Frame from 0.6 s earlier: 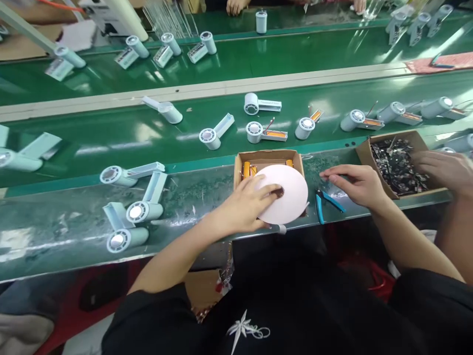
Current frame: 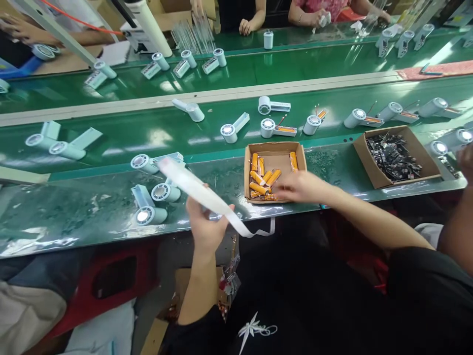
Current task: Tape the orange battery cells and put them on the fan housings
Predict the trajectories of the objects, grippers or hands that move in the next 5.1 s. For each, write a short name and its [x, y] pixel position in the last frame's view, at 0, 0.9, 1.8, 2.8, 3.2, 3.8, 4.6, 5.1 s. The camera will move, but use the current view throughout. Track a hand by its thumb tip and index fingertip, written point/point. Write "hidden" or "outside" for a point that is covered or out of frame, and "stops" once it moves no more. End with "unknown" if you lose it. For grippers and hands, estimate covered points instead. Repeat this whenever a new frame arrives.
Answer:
white tape roll: [198, 191] [254, 183] [259, 166] [274, 183] stops
light blue fan housing: [272, 105] [272, 105] [272, 105] [300, 100] [265, 99] [245, 130] [244, 128] [257, 125]
orange battery cell: hidden [308, 182] [312, 171] [365, 182] [385, 168] [252, 119] [253, 130] [269, 128]
left hand: [233, 205]/[206, 184] [256, 208]/[260, 189] [261, 195]/[269, 176] [301, 107]/[298, 103] [255, 107]/[259, 106] [240, 126]/[243, 128] [246, 119]/[250, 122] [267, 137]/[268, 130]
right hand: [275, 198]/[274, 191] [323, 161]/[319, 160] [307, 179]/[303, 166] [365, 176]/[373, 173] [384, 163]/[400, 155] [246, 123]/[243, 113] [251, 132]/[250, 130] [277, 133]/[272, 129]

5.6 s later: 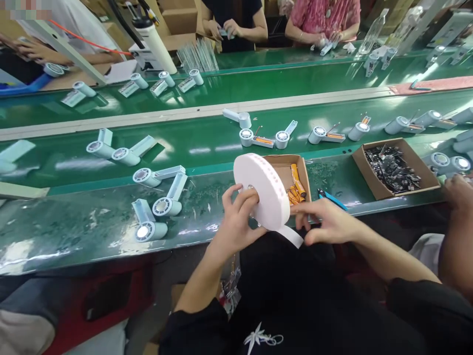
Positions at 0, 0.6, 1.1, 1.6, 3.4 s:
white tape roll: [262, 189] [233, 200] [249, 199] [266, 188] [269, 199]
light blue fan housing: [285, 135] [285, 135] [285, 135] [285, 135] [244, 138]
orange battery cell: hidden [264, 183] [294, 181] [319, 198] [337, 131]
left hand: [266, 219]/[265, 194] [248, 224]/[236, 204] [250, 222]/[255, 208] [256, 212]/[277, 199] [242, 142]/[245, 142]
right hand: [293, 232]/[287, 225] [268, 190]/[265, 183] [299, 188]/[297, 180] [310, 211]/[302, 184] [333, 141]/[348, 112]

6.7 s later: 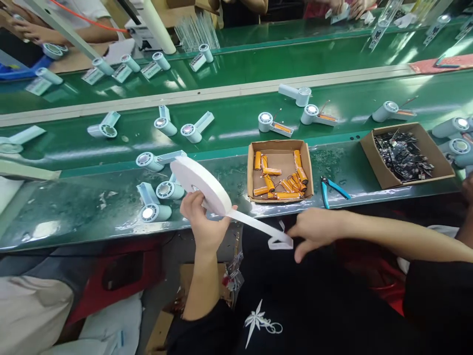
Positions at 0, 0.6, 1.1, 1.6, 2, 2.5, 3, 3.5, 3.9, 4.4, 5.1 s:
white tape roll: hidden [244, 188] [253, 188] [257, 186] [255, 159] [274, 150] stops
light blue fan housing: [296, 94] [296, 94] [296, 94] [296, 94] [296, 94] [296, 94] [295, 86] [295, 83] [271, 117] [271, 118] [283, 118]
orange battery cell: hidden [285, 167] [296, 176] [309, 171] [351, 152] [370, 174] [355, 175] [358, 165] [288, 116] [280, 124] [291, 125]
right hand: [285, 246]/[294, 239] [279, 168]/[276, 167] [289, 180]/[285, 162] [314, 163]/[307, 153] [363, 146]/[366, 136] [372, 169]/[388, 174] [353, 171]/[367, 175] [356, 158]/[367, 155] [285, 115]/[286, 107] [278, 126]/[278, 119] [331, 160]/[328, 159]

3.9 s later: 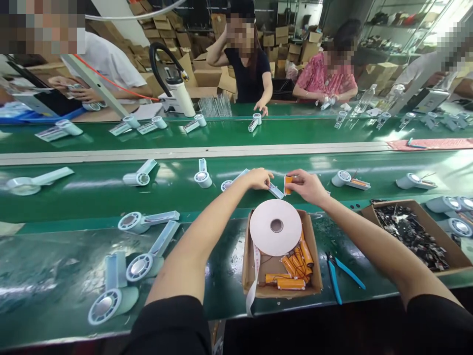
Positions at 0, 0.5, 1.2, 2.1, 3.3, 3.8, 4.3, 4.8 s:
white tape roll: [276, 227] [276, 227] [277, 226] [253, 241] [262, 273] [252, 283] [262, 273] [261, 262]
light blue fan housing: [272, 188] [267, 187] [365, 199] stops
orange battery cell: [287, 184] [276, 187] [370, 204] stops
orange battery cell: hidden hidden hidden hidden [349, 283] [336, 282] [317, 297] [330, 279]
left hand: [266, 189]/[267, 190] [273, 178]/[275, 179] [256, 250]/[278, 242] [263, 271]/[253, 246] [247, 303]/[260, 279] [245, 313]/[260, 292] [248, 309]/[264, 278] [262, 293]/[265, 272]
right hand: [285, 185]/[286, 177] [278, 190]/[277, 181] [337, 244]/[332, 239] [268, 320]/[267, 307] [334, 295]/[334, 268] [320, 287]/[321, 267] [313, 312]/[315, 292] [316, 307]/[312, 265]

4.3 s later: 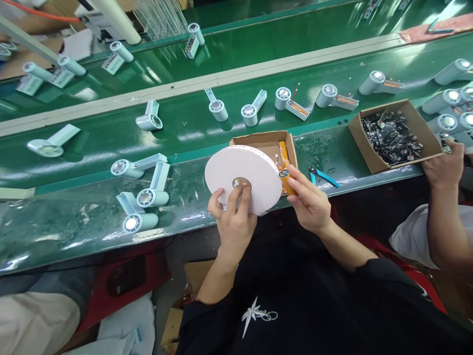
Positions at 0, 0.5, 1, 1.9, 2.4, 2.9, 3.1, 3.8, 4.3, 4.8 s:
white tape roll: [243, 179] [239, 168] [248, 170] [217, 198] stops
light blue fan housing: [253, 109] [253, 109] [253, 109] [253, 109] [279, 99] [295, 93] [295, 93] [295, 93] [301, 99] [291, 116]
orange battery cell: [287, 183] [299, 168] [301, 174] [329, 150] [327, 144] [313, 146] [314, 157] [304, 176] [329, 134] [318, 96]
left hand: [240, 209]/[248, 186] [250, 198]/[248, 180] [250, 200]/[255, 185] [213, 189]/[208, 176] [285, 114]/[280, 102] [324, 122]/[312, 139] [316, 140]/[306, 147] [320, 153]/[316, 167] [309, 106]/[306, 98] [278, 122]/[290, 121]
right hand: [286, 196]/[284, 178] [283, 186]/[285, 164] [294, 191]/[291, 169] [327, 156]/[326, 143] [322, 156]/[325, 132] [307, 164]/[311, 138] [308, 174]/[310, 146] [297, 188]/[301, 167] [321, 150]/[328, 124] [311, 109]/[315, 86]

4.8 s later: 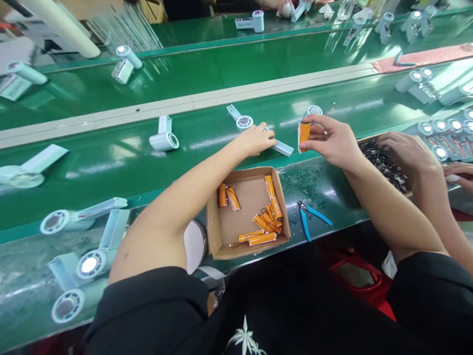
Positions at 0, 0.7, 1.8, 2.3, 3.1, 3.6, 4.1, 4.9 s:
white tape roll: [194, 247] [194, 247] [194, 247] [194, 247] [153, 272] [201, 244] [199, 248] [222, 273]
light blue fan housing: [275, 144] [281, 143] [297, 127] [305, 139] stops
light blue fan housing: [240, 117] [240, 117] [228, 103] [167, 191] stops
orange battery cell: [304, 135] [293, 138] [306, 134] [316, 148] stops
orange battery cell: [234, 198] [234, 198] [234, 198] [234, 198] [234, 198] [236, 199] [239, 230] [277, 217]
left hand: [262, 149]/[275, 147] [277, 144]/[278, 142] [244, 123]/[246, 107] [176, 222]/[169, 201] [197, 283]/[156, 279] [217, 267]/[197, 260] [207, 276]/[201, 263] [241, 289]/[213, 282]
right hand: [296, 146]/[299, 121] [290, 145]/[288, 131] [309, 142]/[305, 139] [341, 218]/[337, 217] [243, 293]/[241, 279] [242, 204]/[235, 187] [231, 247]/[236, 216] [277, 216]/[275, 190]

